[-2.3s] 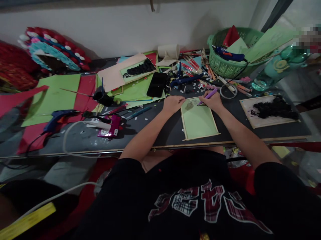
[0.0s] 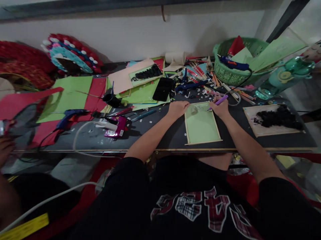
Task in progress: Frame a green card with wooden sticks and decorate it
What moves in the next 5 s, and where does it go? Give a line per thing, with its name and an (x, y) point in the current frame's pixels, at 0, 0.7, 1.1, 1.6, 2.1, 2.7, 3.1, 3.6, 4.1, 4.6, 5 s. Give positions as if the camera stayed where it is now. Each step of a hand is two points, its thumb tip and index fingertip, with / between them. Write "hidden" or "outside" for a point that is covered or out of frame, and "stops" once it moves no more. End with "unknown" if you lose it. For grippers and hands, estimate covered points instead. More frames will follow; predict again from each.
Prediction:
purple pen: (220, 101) (222, 100) (210, 102) (202, 107) (203, 108) (203, 111) (204, 113) (204, 117) (200, 129) (221, 104) (219, 104)
right hand: (209, 103)/(215, 105) (209, 99)/(216, 103) (199, 103)/(205, 103) (191, 109)/(199, 110) (192, 110)/(200, 112) unknown

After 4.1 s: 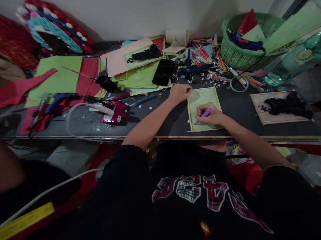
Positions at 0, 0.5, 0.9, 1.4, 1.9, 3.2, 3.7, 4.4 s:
purple pen: (204, 115) (228, 89) (225, 90) (224, 93) (223, 97) (228, 114) (225, 91) (204, 95)
right hand: (195, 119)/(202, 118) (216, 88)/(223, 91) (214, 91)/(222, 92) (215, 95)/(221, 95) (216, 99)/(221, 98) (219, 120)/(227, 117) (210, 93)/(220, 95) (194, 95)/(201, 97)

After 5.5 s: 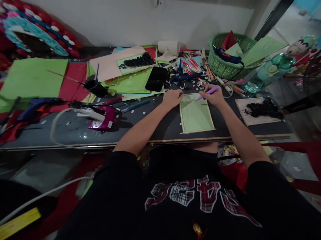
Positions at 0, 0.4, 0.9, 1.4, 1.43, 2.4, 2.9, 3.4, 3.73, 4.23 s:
purple pen: (209, 93) (213, 94) (214, 99) (212, 98) (213, 98) (216, 91) (203, 93) (200, 95) (203, 96) (206, 101)
left hand: (182, 95)/(181, 94) (181, 95)/(181, 95) (181, 94)/(181, 94) (181, 95)/(180, 95) (181, 94)/(180, 95) (171, 95)/(174, 93) (191, 100)/(187, 101) (191, 104)/(186, 101) (192, 103)/(192, 96) (196, 104)/(195, 100)
right hand: (197, 93)/(205, 95) (202, 94)/(210, 96) (206, 104)/(213, 102) (204, 103)/(211, 102) (204, 103)/(211, 102) (211, 85)/(215, 92) (207, 80)/(204, 91) (194, 87)/(197, 95) (198, 92)/(199, 96) (199, 97)/(202, 102)

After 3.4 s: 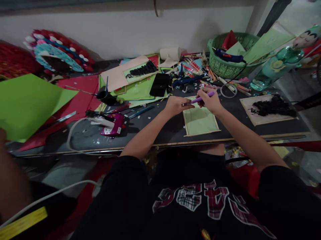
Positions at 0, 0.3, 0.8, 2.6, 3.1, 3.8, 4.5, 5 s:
purple pen: (202, 97) (205, 99) (209, 103) (181, 92) (188, 93) (187, 78) (193, 85) (193, 85)
left hand: (194, 106)/(189, 105) (195, 106)/(194, 99) (198, 107)/(197, 103) (176, 90)/(174, 88) (181, 88)/(181, 90) (168, 86)/(171, 85) (184, 100)/(183, 97) (182, 99)/(183, 99)
right hand: (195, 90)/(199, 98) (200, 95)/(201, 99) (201, 100)/(204, 104) unknown

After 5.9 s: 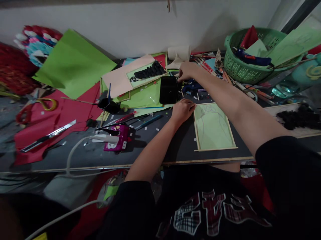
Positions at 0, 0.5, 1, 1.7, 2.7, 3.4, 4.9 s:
small black paper piece: hidden hidden (196, 104) (204, 105) (215, 100) (207, 139) (201, 143)
left hand: (194, 105)/(195, 107) (193, 105)/(194, 104) (198, 103)/(198, 96) (201, 106)/(199, 104) (195, 106)/(196, 99) (192, 103)/(192, 103) (191, 102)/(192, 103)
right hand: (177, 83)/(180, 79) (183, 78)/(178, 71) (200, 103)/(201, 99) (206, 103)/(198, 104) (207, 99)/(206, 94) (205, 138)/(198, 132) (200, 144)/(193, 139)

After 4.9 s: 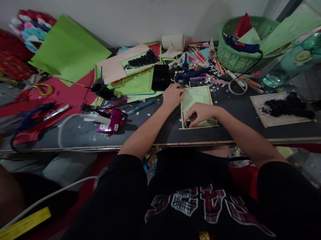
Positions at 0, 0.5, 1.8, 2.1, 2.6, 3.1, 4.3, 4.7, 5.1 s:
white tape roll: (238, 87) (238, 87) (238, 87) (238, 87) (238, 87) (237, 86) (196, 88) (192, 89) (194, 90)
left hand: (184, 91)/(185, 92) (183, 90)/(185, 91) (180, 92)/(184, 87) (179, 91)/(184, 87) (182, 91)/(185, 89) (182, 93)/(179, 93) (198, 97)/(194, 78) (198, 96)/(190, 77) (194, 91)/(191, 81)
right hand: (189, 128)/(183, 125) (189, 126)/(185, 122) (191, 123)/(185, 117) (190, 126)/(183, 115) (182, 125)/(184, 111) (233, 91)/(232, 91) (195, 95)/(193, 92) (199, 97)/(194, 96) (192, 100)/(191, 96)

